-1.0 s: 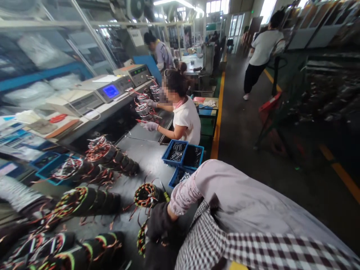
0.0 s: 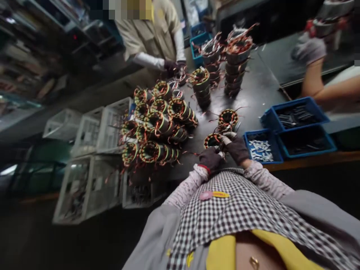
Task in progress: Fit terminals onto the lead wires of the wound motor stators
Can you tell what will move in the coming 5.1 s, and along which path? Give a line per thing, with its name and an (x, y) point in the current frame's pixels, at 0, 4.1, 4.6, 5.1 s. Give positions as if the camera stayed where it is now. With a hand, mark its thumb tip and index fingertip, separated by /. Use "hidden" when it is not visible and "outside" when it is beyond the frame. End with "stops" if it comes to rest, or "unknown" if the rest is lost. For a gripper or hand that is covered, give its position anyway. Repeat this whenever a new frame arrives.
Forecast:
wound motor stator: (214, 144) (212, 147) (205, 145) (210, 145)
right hand: (222, 135)/(220, 137) (215, 135)/(216, 135) (200, 167)/(200, 165) (210, 136)/(212, 135)

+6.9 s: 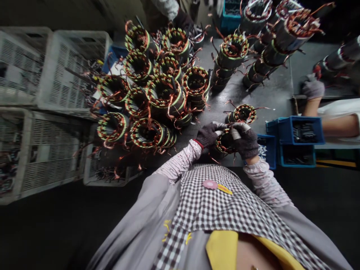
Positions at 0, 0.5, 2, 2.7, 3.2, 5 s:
left hand: (220, 133)/(226, 129) (222, 131)/(227, 128) (228, 152)/(235, 144) (233, 153)/(224, 150) (229, 151)/(228, 142) (229, 153)/(223, 152)
right hand: (232, 129)/(231, 127) (230, 128)/(229, 126) (265, 150)/(260, 150) (296, 156)/(293, 152) (248, 150)/(244, 149) (221, 126)/(219, 127)

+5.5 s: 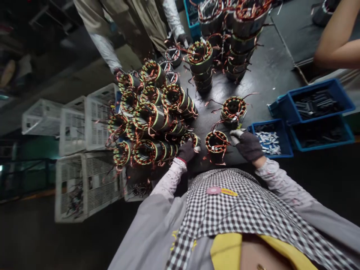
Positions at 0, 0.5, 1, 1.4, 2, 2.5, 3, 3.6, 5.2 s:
wound motor stator: (217, 143) (216, 143) (215, 144) (214, 142) (215, 142) (213, 143) (215, 143) (215, 143) (187, 143)
left hand: (197, 147)/(194, 140) (219, 150)/(216, 142) (220, 148)/(215, 143) (213, 150)/(214, 146) (215, 143)/(212, 143) (212, 153)/(213, 148) (223, 151)/(220, 146) (223, 152)/(219, 146) (196, 150)/(192, 151)
right hand: (231, 136)/(229, 134) (211, 136)/(211, 137) (214, 136)/(213, 137) (216, 136)/(215, 129) (213, 146)/(211, 145) (272, 143)/(269, 141) unknown

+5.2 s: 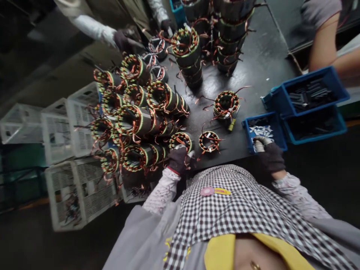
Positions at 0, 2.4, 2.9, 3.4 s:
right hand: (256, 142)/(253, 139) (242, 136)/(238, 134) (301, 130)/(297, 131) (233, 148)/(229, 147)

